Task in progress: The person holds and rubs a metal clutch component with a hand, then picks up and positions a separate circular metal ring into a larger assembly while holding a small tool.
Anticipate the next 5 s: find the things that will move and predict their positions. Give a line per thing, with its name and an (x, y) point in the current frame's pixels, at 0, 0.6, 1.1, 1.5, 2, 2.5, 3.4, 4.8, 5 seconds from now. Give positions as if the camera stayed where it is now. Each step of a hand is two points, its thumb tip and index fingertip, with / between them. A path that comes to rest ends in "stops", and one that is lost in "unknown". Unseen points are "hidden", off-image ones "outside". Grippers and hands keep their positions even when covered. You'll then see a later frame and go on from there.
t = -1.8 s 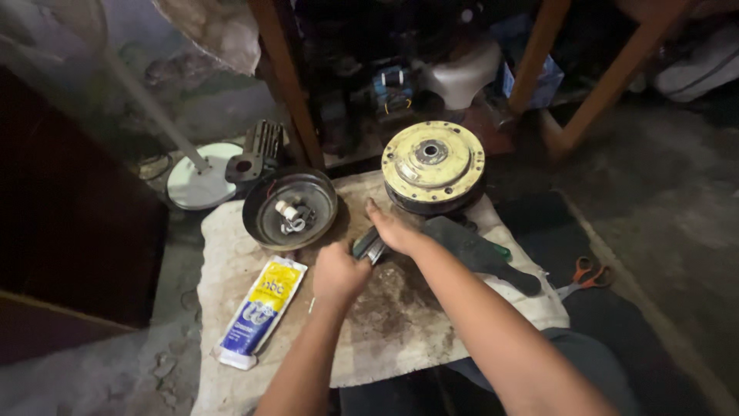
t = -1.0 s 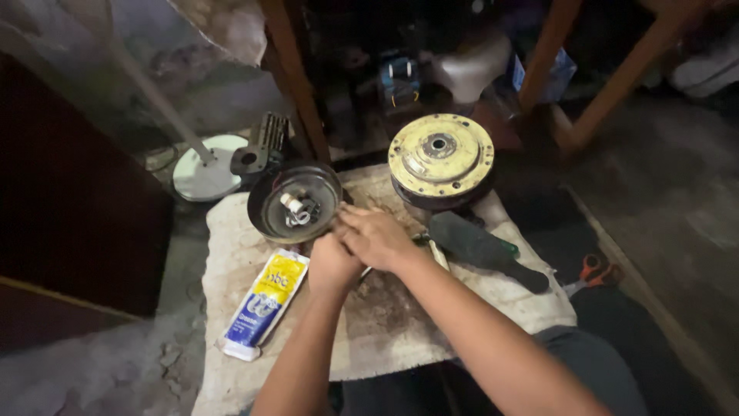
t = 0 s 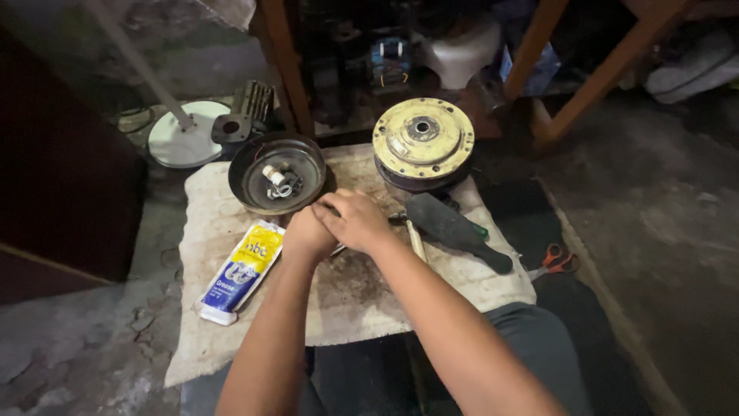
metal ring with dark outer band: (338, 246) (340, 237) (341, 230) (339, 223) (340, 221) (331, 230) (340, 223) stops
left hand: (338, 219)/(331, 225) (337, 227)/(334, 220) (329, 233)/(336, 221) (327, 224)/(330, 212) (322, 226)/(329, 212) (330, 225)/(330, 218) (323, 227)/(329, 218) (340, 216)/(331, 213) (341, 217)/(332, 212)
right hand: (319, 209)/(324, 202) (321, 210)/(330, 206) (335, 196)/(328, 197) (349, 186)/(346, 193) (362, 184)/(357, 187) (332, 191)/(323, 176) (361, 185)/(347, 172) (380, 190)/(384, 178) (389, 206)/(397, 184)

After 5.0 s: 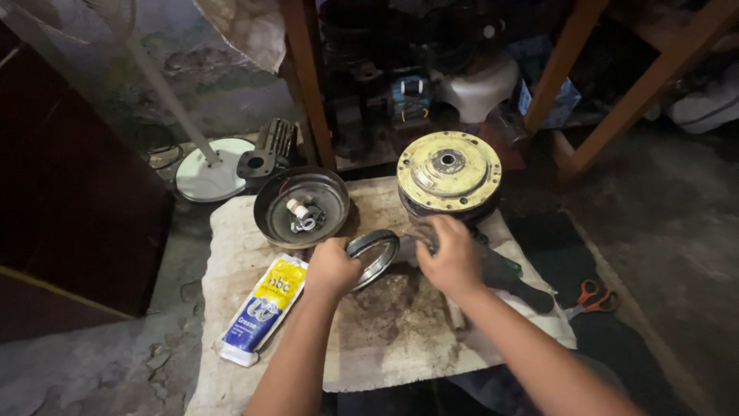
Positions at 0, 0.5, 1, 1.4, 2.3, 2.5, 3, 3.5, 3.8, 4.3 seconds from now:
dark flat paddle-shaped tool: (487, 265) (452, 243) (401, 241) (421, 246) (397, 236) (414, 231) (406, 229) (374, 216) (369, 223) (359, 228)
left hand: (369, 257)/(359, 251) (376, 254)/(358, 255) (360, 250)/(353, 244) (370, 257)/(360, 250) (370, 255)/(358, 251) (364, 263)/(356, 256) (356, 264)/(355, 250) (358, 264)/(351, 254) (364, 266)/(359, 258) (365, 250)/(359, 251)
right hand: (417, 245)/(425, 223) (430, 249)/(427, 208) (353, 244)/(347, 211) (379, 234)/(375, 207) (359, 235)/(355, 202) (374, 221)/(372, 199) (365, 221)/(366, 202) (347, 214)/(340, 187) (344, 224)/(342, 191) (326, 228)/(325, 196)

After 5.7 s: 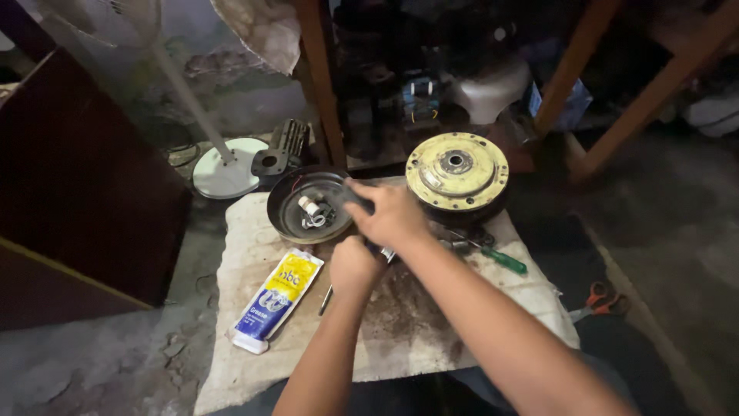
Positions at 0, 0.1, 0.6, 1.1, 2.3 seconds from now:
dark flat paddle-shaped tool: (369, 211) (376, 209) (431, 228) (486, 256) (489, 254)
right hand: (349, 208)/(351, 182) (349, 202)/(352, 176) (405, 231)/(412, 182) (428, 283)/(425, 243) (387, 214)/(393, 212)

